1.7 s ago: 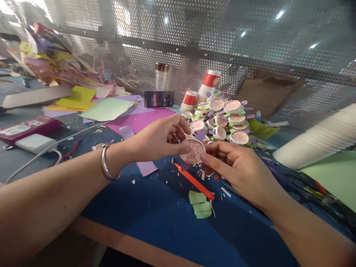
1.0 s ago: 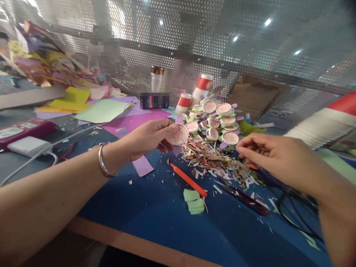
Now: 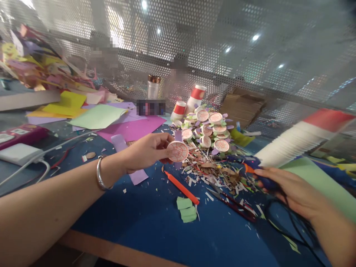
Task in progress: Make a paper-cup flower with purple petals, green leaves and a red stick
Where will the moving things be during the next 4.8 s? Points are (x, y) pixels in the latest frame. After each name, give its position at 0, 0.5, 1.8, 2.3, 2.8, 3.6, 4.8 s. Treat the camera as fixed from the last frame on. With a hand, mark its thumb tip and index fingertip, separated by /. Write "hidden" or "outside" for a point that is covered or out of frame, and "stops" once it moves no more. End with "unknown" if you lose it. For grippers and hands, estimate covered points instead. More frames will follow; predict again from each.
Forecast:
round paper-cup base with purple petals: (177, 151) (179, 157) (182, 167) (182, 167) (181, 167) (182, 158) (182, 160)
blue hot glue gun: (257, 169) (260, 151) (241, 166) (242, 166) (242, 166) (253, 164) (249, 167)
left hand: (179, 151)/(174, 152) (182, 161)/(178, 159) (185, 169)/(178, 169) unknown
right hand: (253, 167)/(255, 175) (248, 157)/(253, 167) (228, 180)/(240, 200) (226, 180)/(222, 185) (227, 180)/(213, 173) (232, 182)/(219, 174) (229, 183)/(216, 174)

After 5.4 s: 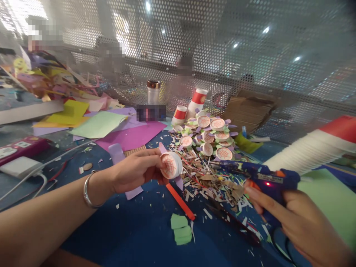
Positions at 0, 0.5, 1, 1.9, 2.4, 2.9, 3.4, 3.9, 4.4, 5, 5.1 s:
round paper-cup base with purple petals: (171, 165) (169, 172) stops
blue hot glue gun: (266, 179) (259, 186) (254, 192) stops

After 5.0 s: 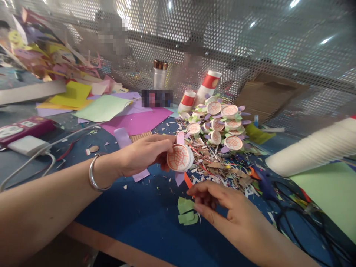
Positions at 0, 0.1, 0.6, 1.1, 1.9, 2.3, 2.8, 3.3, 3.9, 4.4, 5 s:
round paper-cup base with purple petals: (180, 158) (179, 158) (180, 166) (180, 172) (179, 189) (180, 192) (182, 193) (183, 184) (182, 169) (182, 167) (183, 174)
small green paper leaf: hidden hidden (205, 187) (204, 185) (196, 191) (198, 190) (200, 189) (202, 188) (199, 166) (199, 162) hidden
small green paper leaf: hidden hidden hidden hidden hidden hidden hidden (215, 213) (203, 192) (204, 188) (201, 188)
left hand: (174, 152)/(174, 159) (174, 153)/(174, 159) (176, 158)/(174, 164) (177, 163)/(175, 170) (183, 178)/(183, 192) (185, 181)/(180, 195) (183, 183)/(182, 198) (188, 172)/(190, 184) (180, 163)/(178, 168) (180, 160)/(176, 166) (183, 167)/(177, 176)
right hand: (194, 202)/(188, 199) (194, 198)/(190, 196) (205, 184)/(207, 198) (203, 185)/(211, 197) (193, 191)/(206, 204) (193, 198)/(205, 207) (195, 197)/(208, 207) (199, 201)/(202, 203) (198, 189)/(196, 188) (199, 187)/(199, 188) (192, 198)/(203, 186)

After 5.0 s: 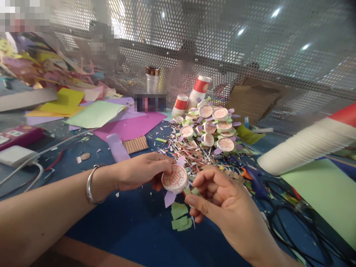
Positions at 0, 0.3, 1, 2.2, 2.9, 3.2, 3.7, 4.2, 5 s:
round paper-cup base with purple petals: (175, 179) (176, 182) (177, 188) (171, 171) (175, 186) (179, 188) (172, 152) (173, 154) (174, 157)
blue hot glue gun: (256, 182) (256, 182) (256, 182) (256, 182) (256, 182) (256, 182) (256, 182) (256, 182) (263, 175)
small green paper leaf: (191, 191) (191, 195) (189, 202) (172, 190) (164, 198) hidden hidden hidden hidden
left hand: (175, 171)/(169, 181) (177, 175)/(170, 184) (183, 180)/(174, 193) (176, 166)/(184, 166) (181, 186)/(191, 166) (188, 191)/(193, 166) (179, 156)/(180, 153) (179, 155)/(180, 158) (179, 159)/(179, 162)
right hand: (182, 202)/(194, 189) (181, 200)/(194, 195) (180, 210)/(195, 200) (191, 189)/(195, 191) (193, 183)/(192, 180) (189, 187)/(189, 180) (212, 171)/(214, 173) (245, 172)/(249, 174) (256, 171)/(262, 168)

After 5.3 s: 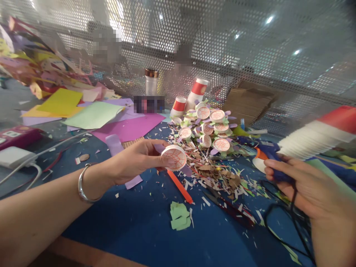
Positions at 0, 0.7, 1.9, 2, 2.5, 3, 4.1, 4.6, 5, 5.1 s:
round paper-cup base with purple petals: (174, 158) (175, 162) (174, 164) (174, 164) (174, 164) (174, 163) (173, 172) (172, 171) stops
blue hot glue gun: (271, 159) (246, 163) (246, 170) (247, 170) (248, 170) (247, 170) (246, 174) stops
left hand: (179, 162)/(178, 163) (179, 170)/(177, 168) (178, 170)/(176, 170) (177, 170)/(176, 170) (177, 170)/(176, 170) (179, 169)/(174, 169) (180, 178)/(177, 176) (178, 177)/(175, 173) (174, 176)/(174, 173) (173, 176)/(174, 173)
right hand: (263, 161)/(271, 161) (233, 178)/(238, 192) (227, 185)/(215, 177) (227, 185)/(214, 176) (227, 186)/(214, 175) (228, 186)/(214, 171) (225, 191)/(210, 177) (225, 188)/(209, 175) (225, 189)/(208, 178) (223, 188)/(208, 178)

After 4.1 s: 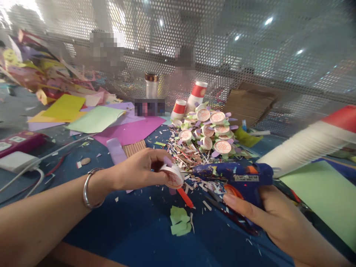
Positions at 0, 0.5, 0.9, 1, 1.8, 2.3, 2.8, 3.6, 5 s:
round paper-cup base with purple petals: (172, 176) (171, 175) (170, 174) (170, 174) (171, 174) (172, 162) (171, 165) (169, 168) (169, 159)
blue hot glue gun: (244, 179) (244, 180) (244, 181) (244, 181) (243, 177) (269, 176) (257, 184) (250, 196) (250, 196)
left hand: (179, 182)/(176, 180) (177, 181)/(175, 177) (173, 180)/(173, 177) (173, 180)/(173, 177) (168, 178)/(175, 180) (167, 159)/(165, 159) (165, 163)/(167, 162) (166, 166)/(166, 166) (166, 157)/(165, 158)
right hand: (225, 196)/(210, 181) (225, 192)/(209, 179) (225, 193)/(209, 182) (224, 192)/(208, 182) (227, 189)/(214, 189) (253, 173)/(258, 184) (245, 174)/(262, 192) (187, 218)/(185, 222) unknown

